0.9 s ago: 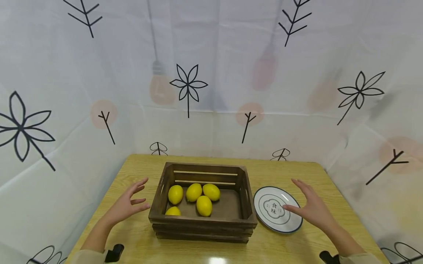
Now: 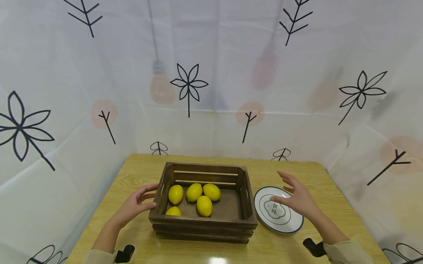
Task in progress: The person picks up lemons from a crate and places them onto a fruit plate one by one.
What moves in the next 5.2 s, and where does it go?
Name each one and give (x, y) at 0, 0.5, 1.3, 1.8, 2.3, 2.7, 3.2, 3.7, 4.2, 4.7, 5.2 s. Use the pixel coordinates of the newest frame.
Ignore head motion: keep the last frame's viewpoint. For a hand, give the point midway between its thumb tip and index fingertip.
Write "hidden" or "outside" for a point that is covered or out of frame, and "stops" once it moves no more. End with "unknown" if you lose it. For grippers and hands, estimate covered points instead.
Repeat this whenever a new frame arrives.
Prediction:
right hand: (281, 186) (272, 182) (257, 175) (245, 170) (236, 167) (227, 164) (216, 166) (206, 170) (200, 181) (204, 201) (208, 214)

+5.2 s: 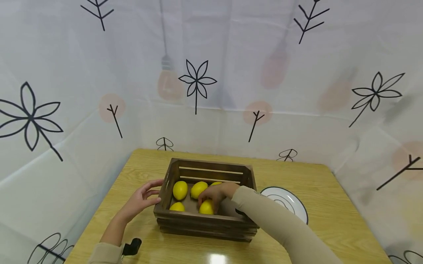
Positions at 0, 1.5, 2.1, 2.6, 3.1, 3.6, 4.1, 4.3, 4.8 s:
yellow lemon: (207, 208) (187, 174) (196, 164) (209, 159) (222, 158) (236, 160) (252, 162) (257, 163) (268, 170)
right hand: (212, 212) (192, 176) (202, 165) (216, 160) (229, 159) (243, 161) (259, 164) (263, 164) (275, 172)

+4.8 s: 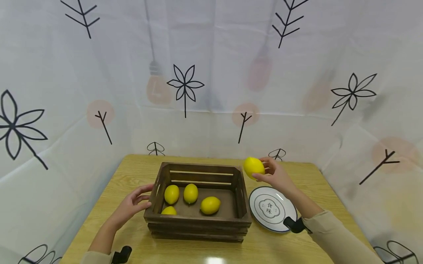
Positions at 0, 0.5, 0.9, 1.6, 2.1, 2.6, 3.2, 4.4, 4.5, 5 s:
yellow lemon: (254, 168) (260, 172) (263, 176) (263, 186) (262, 191) (261, 193) (259, 188) stops
right hand: (261, 170) (267, 173) (270, 177) (271, 187) (269, 194) (271, 192) (273, 182) (257, 170) (255, 170) (244, 167)

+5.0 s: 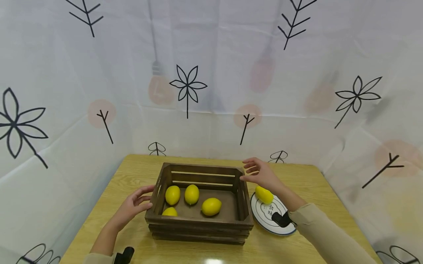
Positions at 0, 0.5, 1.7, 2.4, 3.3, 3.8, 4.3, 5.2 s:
yellow lemon: (211, 207) (211, 207) (211, 207) (211, 207) (211, 207) (211, 207) (211, 207) (191, 197)
right hand: (248, 170) (238, 166) (212, 165) (204, 181) (214, 201) (216, 206) (215, 207) (197, 198)

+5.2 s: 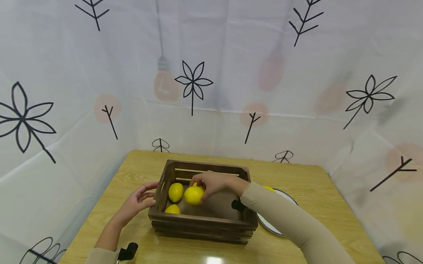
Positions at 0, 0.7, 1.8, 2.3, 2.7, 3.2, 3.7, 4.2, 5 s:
yellow lemon: (194, 195) (206, 185) (230, 176) (242, 177) (252, 178) (263, 182) (275, 186) (283, 188) (283, 197)
right hand: (200, 196) (211, 186) (235, 177) (247, 178) (258, 179) (270, 182) (282, 187) (290, 189) (290, 197)

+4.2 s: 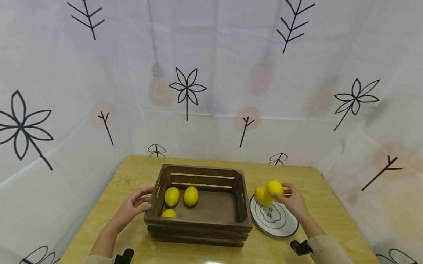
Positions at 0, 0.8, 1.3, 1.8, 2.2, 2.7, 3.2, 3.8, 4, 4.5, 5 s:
yellow lemon: (275, 189) (276, 198) (274, 199) (275, 199) (275, 199) (275, 199) (275, 199) (275, 199) (275, 199) (275, 199) hidden
right hand: (283, 190) (284, 198) (284, 195) (283, 187) (280, 180) (276, 173) (268, 169) (259, 163) (255, 161) (245, 159) (232, 157)

